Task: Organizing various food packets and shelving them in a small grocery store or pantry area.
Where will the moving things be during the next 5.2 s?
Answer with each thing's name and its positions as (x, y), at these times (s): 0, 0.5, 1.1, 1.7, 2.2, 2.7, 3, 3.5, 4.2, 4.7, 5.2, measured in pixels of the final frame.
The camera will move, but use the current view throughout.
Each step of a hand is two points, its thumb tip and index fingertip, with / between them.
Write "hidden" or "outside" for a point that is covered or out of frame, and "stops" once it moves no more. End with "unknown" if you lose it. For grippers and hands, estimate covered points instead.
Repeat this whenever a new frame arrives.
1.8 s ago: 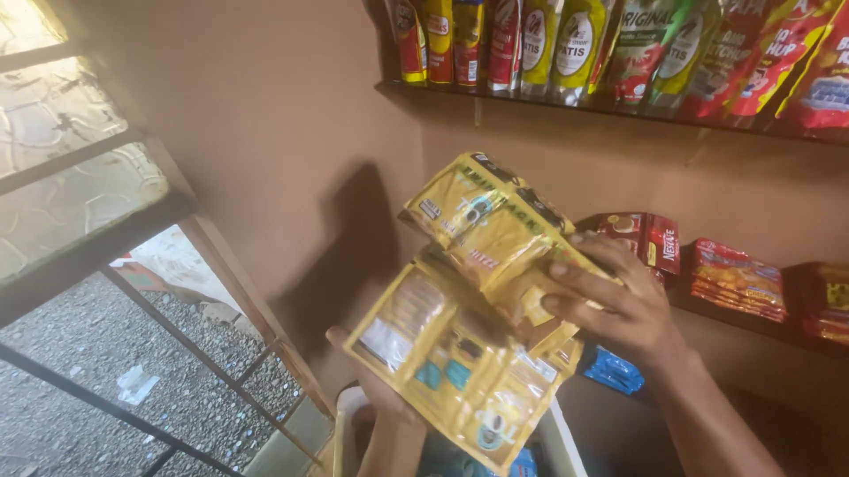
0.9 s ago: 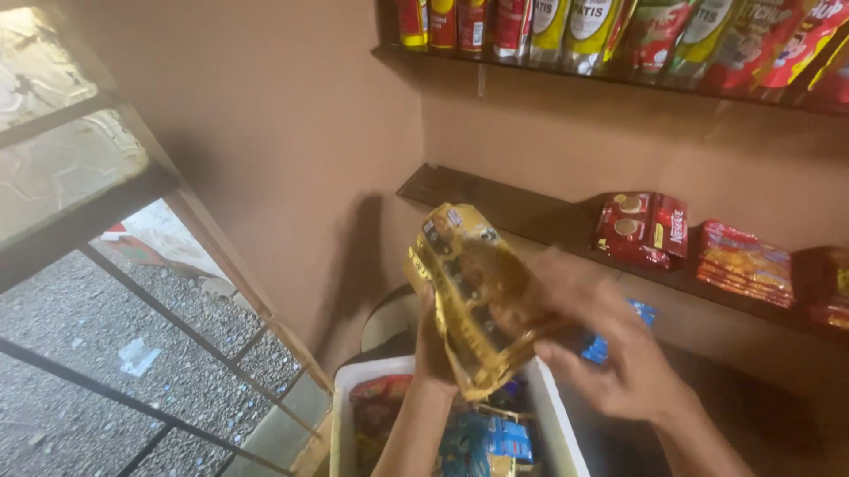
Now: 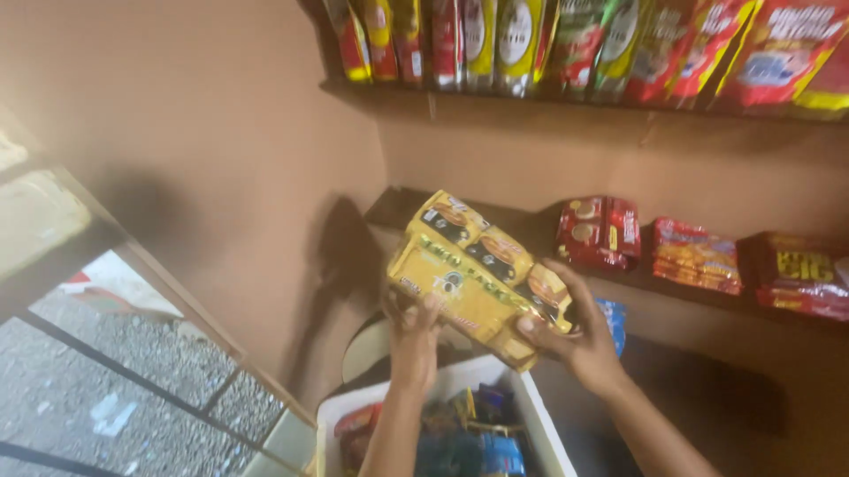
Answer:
large yellow twin-pack coffee sachet bundle: (478, 281) (465, 277) (515, 310) (548, 203) (527, 196) (531, 219) stops
long blue Bear Brand milk sachet strip: (497, 453) (497, 453) (497, 453) (497, 453) (497, 453) (497, 453) (497, 453) (497, 453) (453, 466) (447, 453) (524, 395)
teal sachet pack: (448, 453) (448, 453) (448, 453) (448, 453) (448, 453) (448, 453) (448, 453) outside outside outside outside
left hand: (429, 296)/(413, 280) (467, 260)/(401, 204) (471, 289)/(433, 249) (505, 185)/(496, 167) (501, 186)/(493, 180) (483, 266)/(478, 251) (446, 455)/(441, 438) outside outside outside/(391, 466) (427, 458)/(421, 414)
right hand: (521, 326)/(543, 268) (494, 340)/(530, 291) (552, 299)/(552, 273) (577, 196)/(587, 187) (533, 228)/(535, 195) (521, 289)/(515, 271) (495, 430)/(489, 418) outside outside/(503, 443) outside/(516, 465) (554, 402)/(563, 327)

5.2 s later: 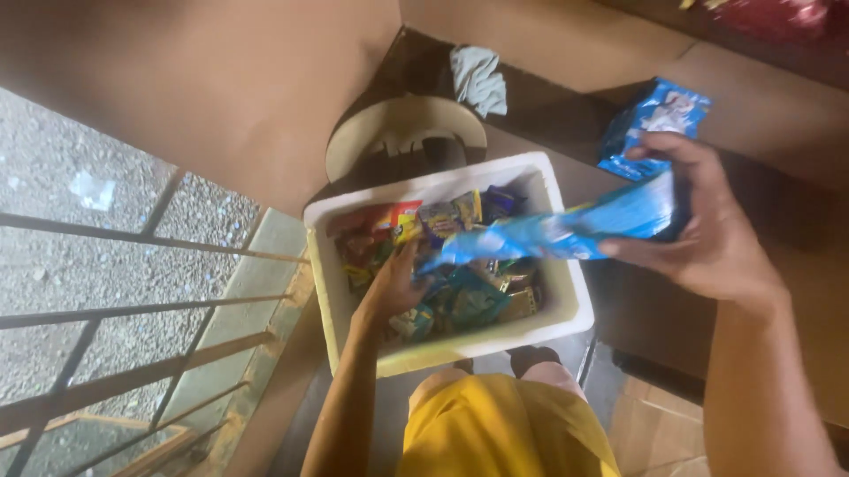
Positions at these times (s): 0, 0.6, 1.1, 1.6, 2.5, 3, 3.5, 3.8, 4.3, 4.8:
long blue Bear Brand milk sachet strip: (564, 232) (589, 169) (697, 146) (775, 152) (528, 252) (535, 164) (533, 173) (547, 225) (552, 196) (552, 189)
left hand: (430, 277)/(423, 235) (546, 162)/(565, 126) (622, 127)/(642, 64) outside/(811, 22) (472, 251)/(526, 163) (518, 168)/(514, 93) (503, 187)/(526, 113) (507, 182)/(566, 111) (559, 256)/outside (472, 201)/(524, 133)
right hand: (606, 244)/(650, 140) (666, 112)/(709, 38) outside outside (645, 139)/(574, 136) (589, 163)/outside (652, 88)/outside (685, 107)/(626, 116) (584, 187)/outside (656, 138)/(704, 128)

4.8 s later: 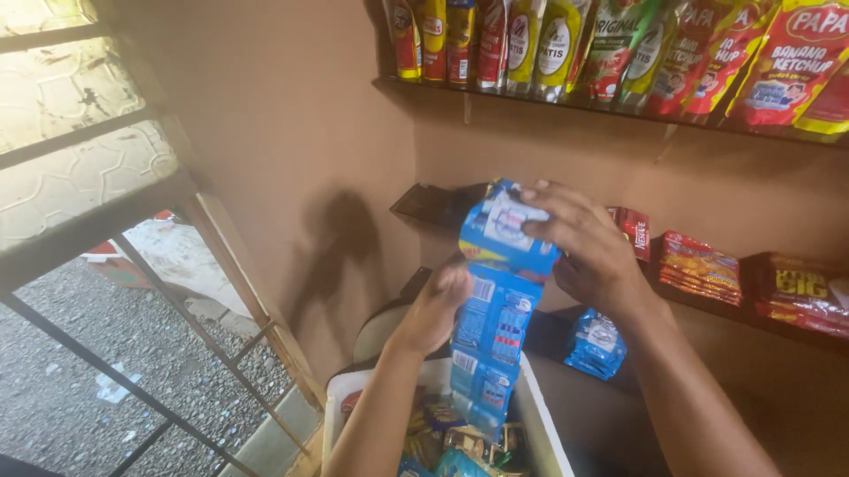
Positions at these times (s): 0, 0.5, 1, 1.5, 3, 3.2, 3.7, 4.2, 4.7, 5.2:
long blue Bear Brand milk sachet strip: (504, 272) (510, 273) (531, 249) (502, 306) (505, 282) (494, 296) (511, 282) (548, 250) (506, 277) (504, 344)
left hand: (471, 282)/(495, 265) (504, 282)/(479, 218) (490, 303)/(506, 286) (486, 289)/(505, 271) (439, 311)/(484, 290) (453, 305)/(490, 285) (475, 308)/(478, 256) (460, 324)/(468, 338) (451, 300)/(465, 281) (449, 340)/(473, 330)
right hand: (533, 246)/(527, 226) (543, 299)/(560, 214) (536, 275)/(572, 185) (566, 323)/(508, 286) (542, 300)/(537, 244) (528, 301)/(506, 294) (543, 323)/(534, 249) (535, 293)/(606, 197) (510, 325)/(471, 312) (532, 397)/(532, 276)

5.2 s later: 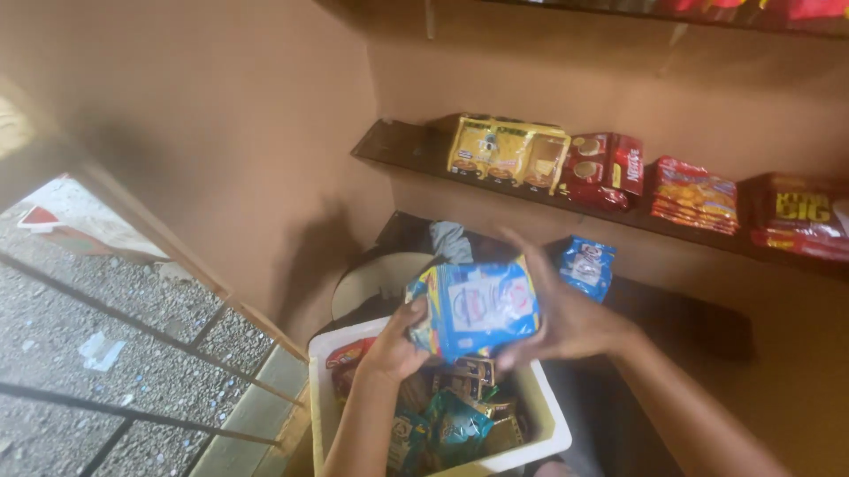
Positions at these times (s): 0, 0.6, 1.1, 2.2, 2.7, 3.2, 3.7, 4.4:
long blue Bear Brand milk sachet strip: (475, 309) (531, 260) (570, 113) (552, 90) (568, 92) stops
short yellow coffee sachet strip: hidden hidden hidden hidden hidden (454, 406) (455, 442) (459, 370)
left hand: (417, 303)/(444, 286) (455, 267)/(481, 267) (485, 135)/(487, 139) (508, 131)/(482, 105) (420, 265)/(406, 251) (436, 429)/(426, 417) (439, 449)/(435, 452) (463, 370)/(441, 344)
right hand: (505, 370)/(504, 231) (545, 308)/(533, 234) (564, 168)/(590, 99) (540, 143)/(544, 105) (558, 169)/(561, 137) (469, 395)/(464, 386) (469, 463)/(471, 453) (472, 404)/(465, 355)

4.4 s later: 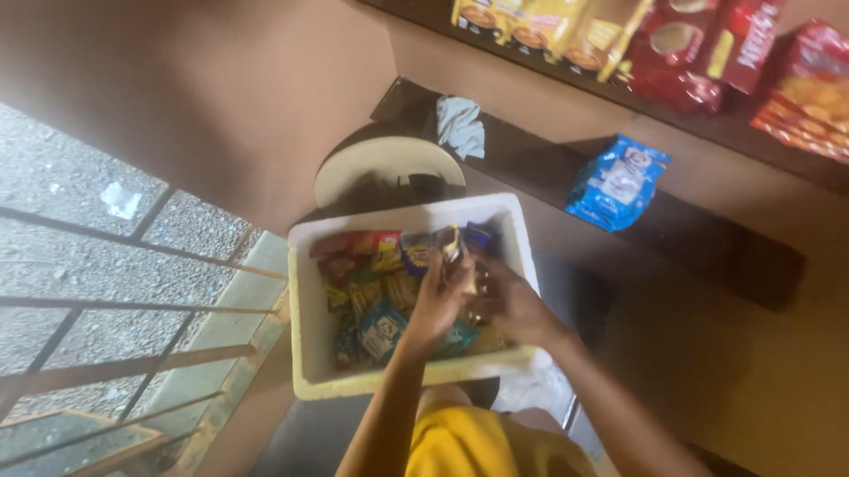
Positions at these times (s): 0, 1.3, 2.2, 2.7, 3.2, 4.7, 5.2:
short yellow coffee sachet strip: (462, 265) (620, 20) outside (514, 55) (740, 90) outside outside
short yellow coffee sachet strip: (471, 281) (471, 281) (471, 281) (471, 281) (471, 281) (471, 281) (450, 303)
left hand: (466, 266)/(447, 234) outside outside (462, 67)/outside (719, 104)/(727, 46) (462, 257)/(462, 251) (433, 302)/(424, 295)
right hand: (469, 304)/(471, 251) outside (694, 118)/outside (583, 121)/outside (775, 123)/(833, 84) (521, 267)/(515, 250) (460, 319)/(476, 301)

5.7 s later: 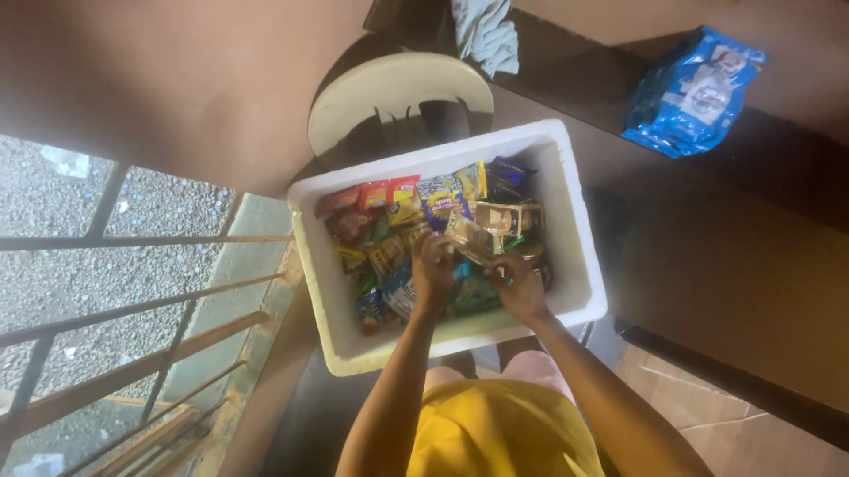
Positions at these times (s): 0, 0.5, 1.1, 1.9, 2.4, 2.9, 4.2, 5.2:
short yellow coffee sachet strip: (471, 238) (479, 247) (482, 244) (537, 264) (826, 331) hidden outside outside
left hand: (451, 248)/(447, 240) (460, 263)/(456, 262) (473, 266)/(475, 253) (485, 204)/(477, 156) (704, 224)/outside unknown
right hand: (490, 271)/(494, 262) (486, 268)/(506, 238) (496, 268)/(493, 259) (587, 197)/(578, 160) unknown

